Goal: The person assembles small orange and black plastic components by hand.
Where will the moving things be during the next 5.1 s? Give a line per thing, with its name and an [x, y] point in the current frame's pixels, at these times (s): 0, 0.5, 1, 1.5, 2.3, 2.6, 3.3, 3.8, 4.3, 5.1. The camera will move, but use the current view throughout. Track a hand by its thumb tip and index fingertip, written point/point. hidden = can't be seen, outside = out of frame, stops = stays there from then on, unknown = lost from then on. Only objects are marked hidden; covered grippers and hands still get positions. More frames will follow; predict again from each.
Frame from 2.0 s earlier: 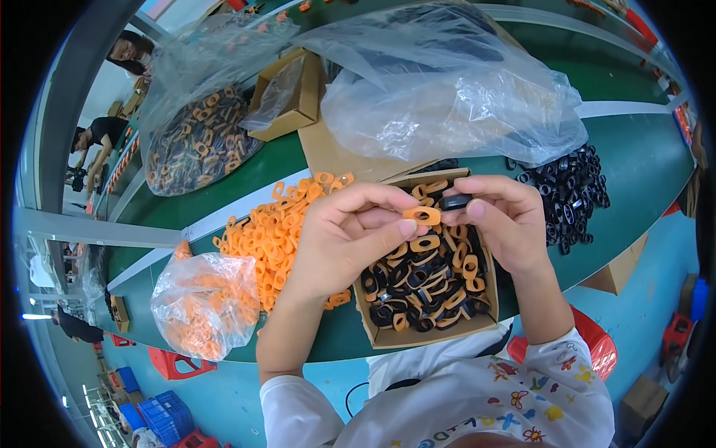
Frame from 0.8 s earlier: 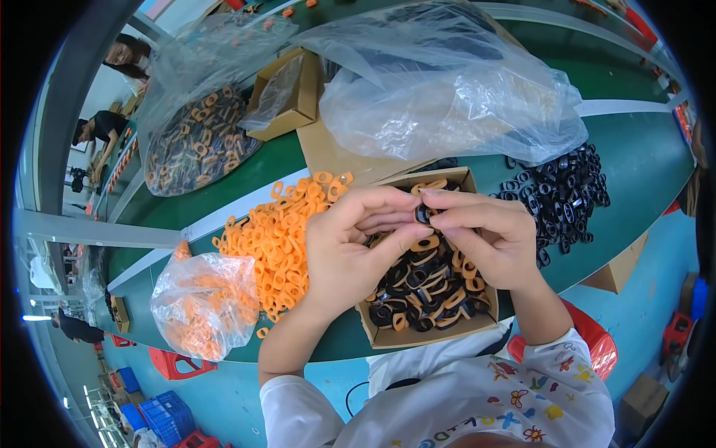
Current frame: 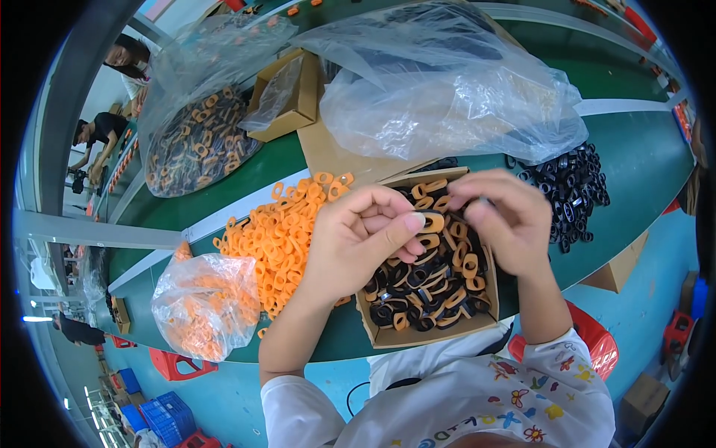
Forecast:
orange plastic oval ring: [430, 223] [414, 203] [413, 217] hidden hidden hidden hidden hidden hidden hidden
black plastic oval piece: [428, 217] [415, 207] [413, 214] hidden hidden hidden hidden hidden hidden hidden
orange plastic oval ring: hidden hidden hidden hidden [330, 184] [332, 169] [427, 211] [430, 220] [432, 207] [404, 198]
black plastic oval piece: hidden hidden [510, 161] [492, 168] [469, 180] [469, 184] [437, 212] [438, 220] [434, 214] [396, 202]
left hand: [414, 221]/[411, 211] [409, 218]/[398, 205] [407, 235]/[403, 194] [313, 181]/[307, 165] [340, 185]/[337, 179] [330, 166]/[332, 161] [420, 233]/[416, 206] [420, 237]/[424, 212] [415, 225]/[413, 202] [380, 199]/[392, 183]
right hand: [471, 207]/[460, 190] [510, 161]/[512, 136] [505, 163]/[507, 142] [501, 156]/[489, 144] [487, 182]/[469, 157] [486, 182]/[469, 157] [447, 229]/[453, 221] [443, 235]/[451, 225] [466, 218]/[464, 203] [508, 179]/[505, 155]

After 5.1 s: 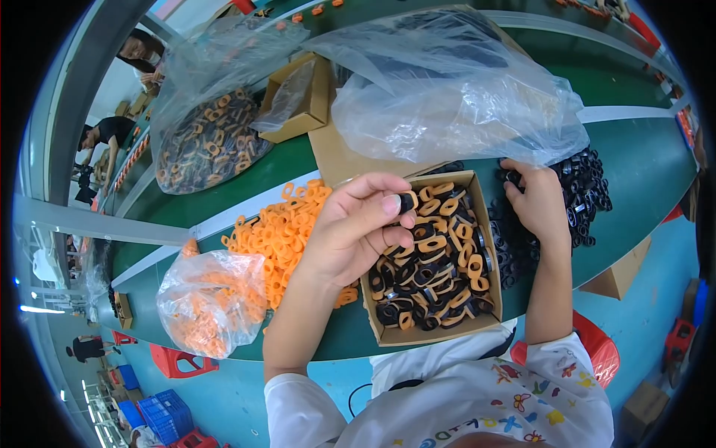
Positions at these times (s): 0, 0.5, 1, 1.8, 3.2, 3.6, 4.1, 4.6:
black plastic oval piece: [510, 176] [501, 166] [484, 176] [481, 175] [455, 216] [449, 221] [450, 220] [445, 227]
left hand: [389, 200]/[400, 185] [392, 196]/[402, 181] [412, 230]/[407, 183] [347, 189]/[342, 182] [431, 239]/[431, 194] [431, 239]/[430, 207] [432, 235]/[437, 210] [429, 240]/[426, 212]
right hand: [512, 184]/[508, 161] [507, 179]/[508, 161] [488, 188]/[483, 157] [486, 189]/[480, 160] [461, 234]/[455, 197] [457, 242]/[450, 203] [454, 236]/[452, 203] [449, 239]/[452, 210]

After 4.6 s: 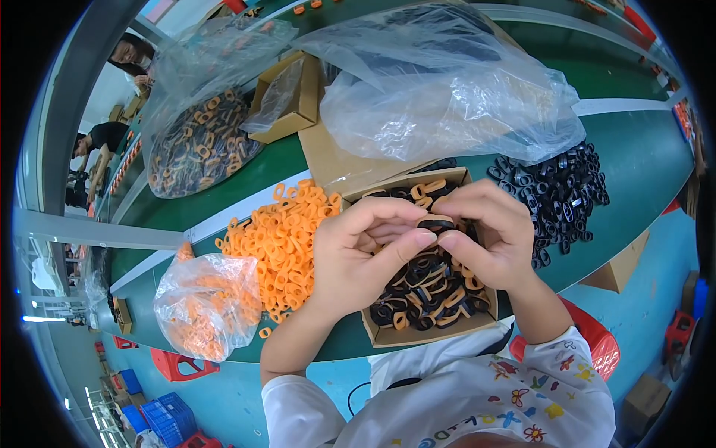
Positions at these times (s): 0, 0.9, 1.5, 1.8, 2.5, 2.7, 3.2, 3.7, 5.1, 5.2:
orange plastic oval ring: [435, 218] [415, 217] hidden hidden hidden hidden hidden hidden hidden hidden
black plastic oval piece: [436, 226] [415, 220] hidden hidden hidden hidden hidden hidden hidden hidden
orange plastic oval ring: hidden hidden [321, 201] [329, 182] [379, 205] [410, 224] [411, 212] [424, 230] [434, 215] [427, 213]
black plastic oval piece: hidden hidden [488, 175] [495, 161] [471, 210] [457, 223] [453, 223] [437, 240] [436, 222] [431, 219]
left hand: [420, 240]/[416, 211] [407, 232]/[408, 195] [332, 204]/[332, 192] [331, 188]/[330, 177] [379, 212]/[377, 189] [405, 235]/[402, 212] [389, 214]/[396, 207] [408, 225]/[407, 211] [417, 232]/[419, 209] [417, 230]/[416, 205]
right hand: [441, 238]/[444, 209] [486, 187]/[488, 166] [490, 180]/[490, 161] [493, 170]/[489, 154] [484, 218]/[468, 184] [466, 237]/[457, 201] [463, 232]/[452, 199] [448, 247]/[443, 228] [493, 176]/[494, 169] [503, 164]/[509, 157]

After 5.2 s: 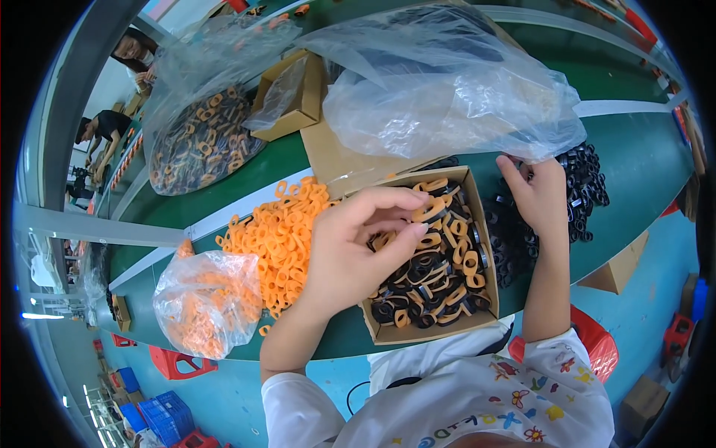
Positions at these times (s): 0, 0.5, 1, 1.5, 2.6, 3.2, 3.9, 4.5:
orange plastic oval ring: [428, 209] [423, 234] hidden hidden hidden hidden hidden hidden
orange plastic oval ring: hidden hidden [329, 204] [372, 191] [428, 207] [434, 229] [435, 223] [441, 220]
black plastic oval piece: hidden hidden [499, 173] [476, 195] [440, 215] [444, 228] stops
left hand: [419, 227]/[418, 202] [411, 244]/[423, 210] [330, 204]/[328, 197] [368, 201]/[361, 187] [420, 223]/[423, 214] [421, 225]/[435, 220] [427, 227]/[437, 222] [430, 243]/[429, 225]
right hand: [504, 163]/[509, 156] [497, 177]/[499, 156] [493, 173]/[496, 167] [489, 184]/[464, 176] [456, 219]/[447, 206] [454, 227]/[450, 211] [455, 226]/[450, 213] [445, 233]/[451, 216]

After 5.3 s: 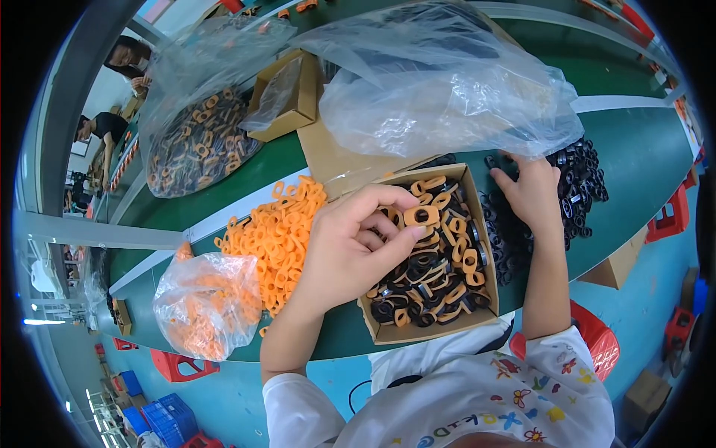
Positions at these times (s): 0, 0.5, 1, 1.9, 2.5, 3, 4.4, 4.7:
black plastic oval piece: hidden [490, 168] [481, 164] [477, 162] [476, 162] [475, 161] [484, 156] [479, 163]
left hand: [413, 235]/[410, 206] [344, 192]/[338, 169] [295, 181]/[287, 173] [324, 191]/[310, 190] [347, 209]/[348, 195] [345, 216]/[355, 188] [318, 209]/[313, 210] [319, 206]/[315, 203]
right hand: [502, 170]/[509, 153] [493, 174]/[495, 157] [486, 171]/[486, 154] [484, 174]/[483, 156] [485, 174]/[484, 156] [483, 172]/[482, 155] [487, 170]/[486, 148] [481, 178]/[479, 147]

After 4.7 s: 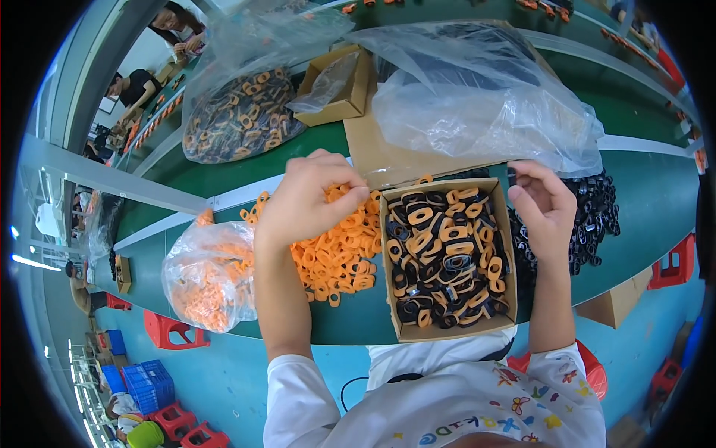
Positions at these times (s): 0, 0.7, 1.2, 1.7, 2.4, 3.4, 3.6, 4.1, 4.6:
orange plastic oval ring: hidden [433, 203] [431, 216] [439, 225] [443, 234] [435, 222] [438, 224] [451, 227] hidden
black plastic oval piece: [512, 178] [468, 195] [459, 212] [458, 222] [450, 236] [435, 224] [439, 226] [452, 230] hidden
left hand: [362, 192]/[357, 189] [429, 220]/[431, 186] [431, 238]/[424, 209] [427, 242]/[422, 222] [433, 251]/[434, 228] [426, 232]/[416, 205] [432, 238]/[428, 210] [427, 247]/[431, 221] [362, 204]/[353, 194]
right hand: [512, 191]/[514, 163] [472, 190]/[450, 181] [471, 214]/[464, 196] [468, 227]/[468, 210] [461, 239]/[460, 221] [528, 178]/[533, 160] [527, 169]/[533, 141] [539, 179]/[545, 150] [519, 180]/[527, 165]

